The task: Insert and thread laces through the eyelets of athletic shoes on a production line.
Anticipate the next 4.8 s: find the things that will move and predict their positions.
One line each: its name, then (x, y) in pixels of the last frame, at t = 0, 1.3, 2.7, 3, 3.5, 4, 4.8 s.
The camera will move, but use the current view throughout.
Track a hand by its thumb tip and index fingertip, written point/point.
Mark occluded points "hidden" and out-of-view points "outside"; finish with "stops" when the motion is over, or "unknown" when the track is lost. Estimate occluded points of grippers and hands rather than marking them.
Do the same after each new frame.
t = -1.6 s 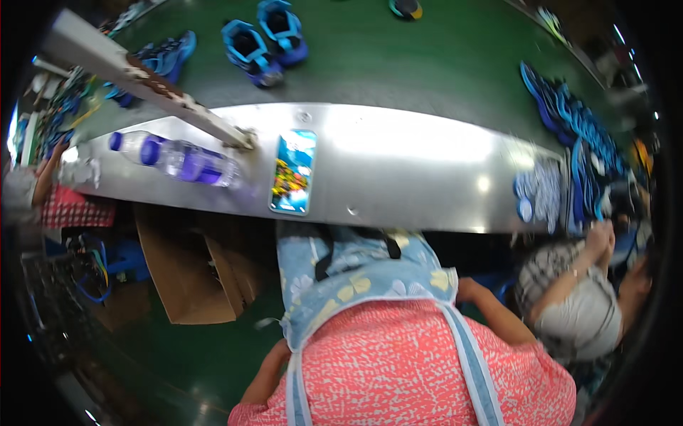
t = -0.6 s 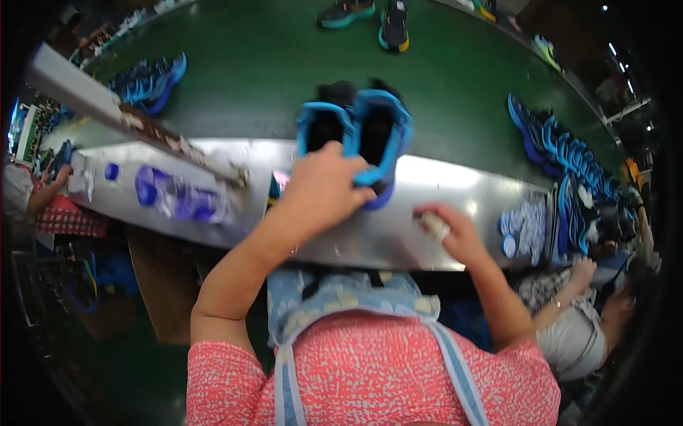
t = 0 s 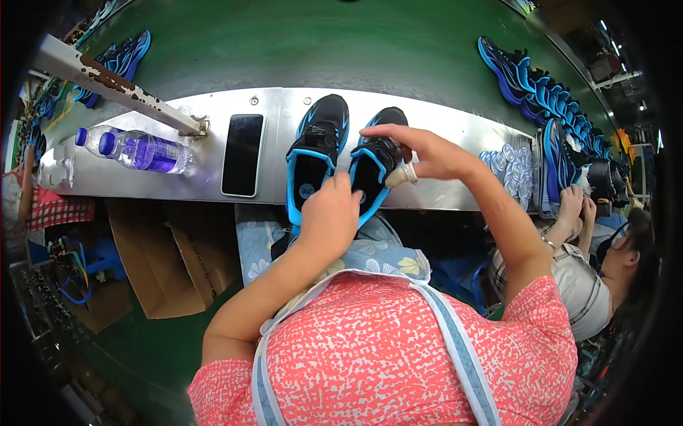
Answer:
left hand: (358, 198)/(346, 178) (380, 185)/(383, 201) (375, 192)/(380, 205) (377, 190)/(381, 203) (376, 189)/(380, 202) (369, 180)/(377, 198) (371, 182)/(378, 198)
right hand: (394, 182)/(368, 135) (396, 178)/(367, 148) (381, 180)/(355, 142) (384, 179)/(361, 135) (386, 183)/(376, 156) (368, 172)/(362, 158) (375, 181)/(359, 154)

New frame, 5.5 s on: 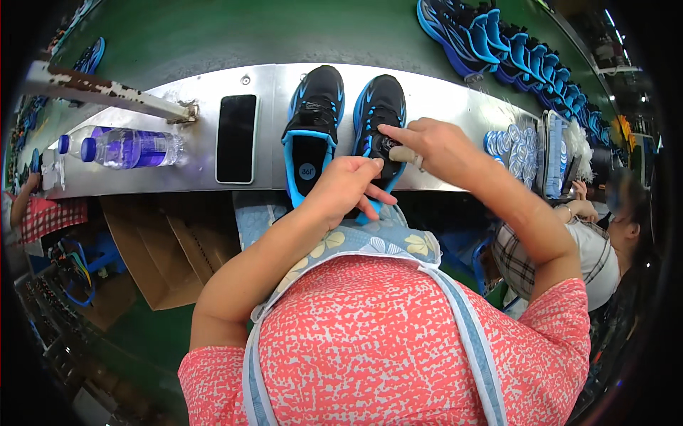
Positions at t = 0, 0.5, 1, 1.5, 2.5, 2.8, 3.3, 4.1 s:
black and blue sneaker, right foot: (380, 133) (377, 148) stops
left hand: (382, 165)/(387, 180) (293, 157)/(300, 161) (294, 145)/(290, 147) (322, 154)/(328, 165) (325, 165)/(333, 175) (323, 161)/(332, 171) (323, 164)/(333, 171) (349, 210)/(338, 158)
right hand: (408, 153)/(383, 124) (346, 148)/(306, 132) (360, 152)/(317, 140) (341, 146)/(303, 122) (320, 146)/(283, 118) (321, 143)/(285, 115) (335, 149)/(309, 123) (403, 142)/(405, 133)

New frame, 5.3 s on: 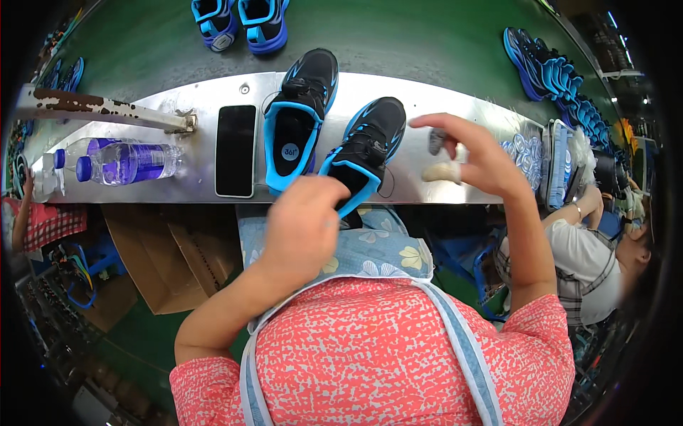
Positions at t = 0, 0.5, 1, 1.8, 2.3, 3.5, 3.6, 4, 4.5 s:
black and blue sneaker, left foot: (300, 119) (300, 119) (295, 108) (324, 119) (332, 113) (295, 149) (296, 146) (301, 148) (310, 153)
black and blue sneaker, right foot: (363, 154) (358, 171) (366, 191) (366, 191) (366, 191) (361, 168) stops
left hand: (325, 206)/(340, 192) (344, 189)/(342, 200) (299, 151)/(292, 138) (344, 114)/(340, 117) (367, 116)/(369, 123) (312, 162)/(312, 148) (313, 161)/(315, 144) (313, 166)/(318, 137) (314, 165)/(327, 133)
right hand: (433, 178)/(416, 134) (383, 189)/(345, 159) (382, 96)/(355, 44) (381, 108)/(329, 83) (375, 96)/(343, 82) (375, 179)/(377, 161) (369, 187)/(368, 165) (361, 185)/(365, 165) (359, 193)/(374, 174)

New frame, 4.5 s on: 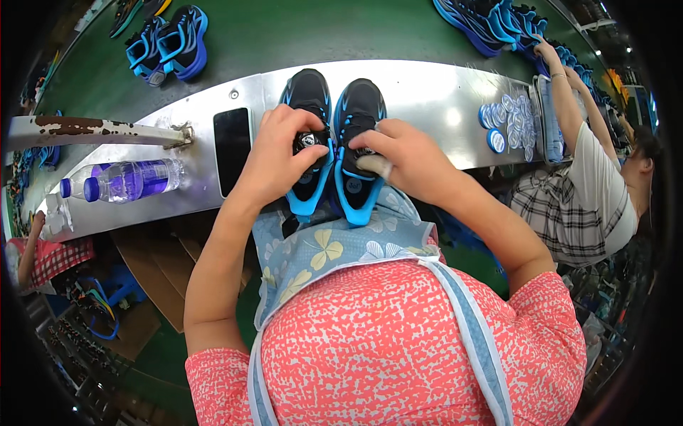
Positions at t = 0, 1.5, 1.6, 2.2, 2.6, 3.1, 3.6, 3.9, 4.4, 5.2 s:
black and blue sneaker, right foot: (360, 147) (368, 135) (369, 136) (371, 132) (373, 131) (380, 130) (384, 133) (377, 134) (354, 128) (354, 128)
left hand: (312, 152)/(319, 119) (358, 174)/(371, 181) (359, 174)/(372, 181) (365, 167)/(377, 173) (365, 169)/(377, 178) (367, 165)/(376, 175) (369, 168)/(378, 174) (340, 166)/(344, 166) (317, 168)/(324, 134) (300, 175)/(298, 148)
right hand: (359, 170)/(370, 150) (353, 162)/(349, 151) (354, 162)/(349, 151) (362, 147)/(359, 125) (359, 153)/(353, 133) (366, 156)/(345, 140) (380, 153)/(367, 131) (384, 133)/(376, 108) (317, 119)/(303, 79) (343, 90)/(334, 58)

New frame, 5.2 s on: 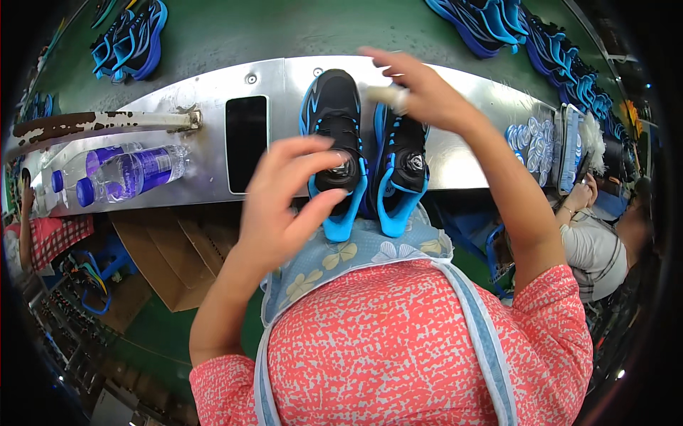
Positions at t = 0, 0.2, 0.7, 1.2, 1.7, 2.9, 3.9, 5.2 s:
black and blue sneaker, left foot: (334, 151) (333, 149) outside (150, 28) stops
black and blue sneaker, right foot: (401, 165) (401, 165) outside (192, 13) stops
black and blue sneaker, left foot: (466, 26) (466, 26) (466, 26) (390, 50) (314, 113) stops
black and blue sneaker, right foot: (502, 19) (502, 19) (502, 19) (455, 57) (399, 148) (402, 160) (400, 159) (406, 164)
left hand: (326, 192)/(327, 162) (353, 225)/(337, 168) (246, 4)/outside (363, 111)/(331, 77) (362, 204)/(379, 195) (383, 200)/(382, 211) (392, 199)/(392, 214) (385, 186)/(394, 202)
right hand: (378, 93)/(371, 53) (423, 130)/(427, 102) (484, 53)/(484, 31) (421, 103)/(426, 79) (457, 182)/(433, 130) (396, 180)/(365, 147) (405, 177)/(377, 142) (399, 194)/(395, 170)

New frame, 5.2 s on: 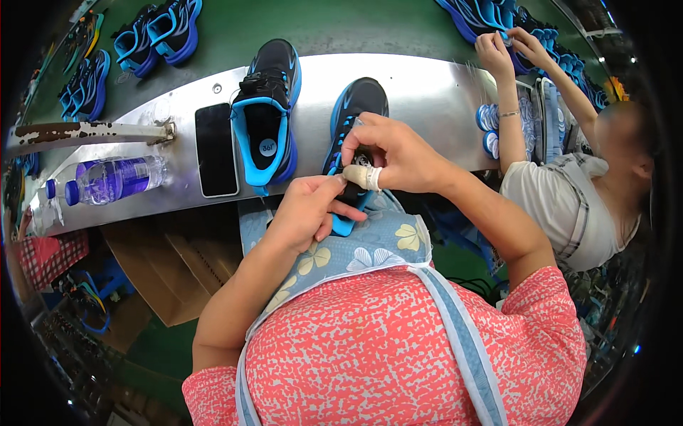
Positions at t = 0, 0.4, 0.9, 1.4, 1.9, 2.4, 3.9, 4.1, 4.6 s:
black and blue sneaker, left foot: (267, 112) (267, 112) (267, 112) (280, 131) (306, 145) (302, 141) (297, 133) (296, 133) (302, 131)
black and blue sneaker, right foot: (355, 147) (352, 143) (346, 140) (390, 104) (397, 100) stops
left hand: (341, 173)/(355, 190) (343, 177)/(355, 194) (347, 183)/(359, 198) (261, 146)/(262, 117) (277, 146)/(273, 140) (302, 168)/(306, 179) (302, 176)/(311, 179) stops
right hand: (353, 179)/(346, 155) (372, 174)/(355, 142) (374, 183)/(366, 139) (443, 129)/(405, 96) (326, 163)/(289, 145) (317, 169)/(277, 146) (289, 165)/(255, 133) (294, 162)/(263, 130) (298, 163)/(260, 139)

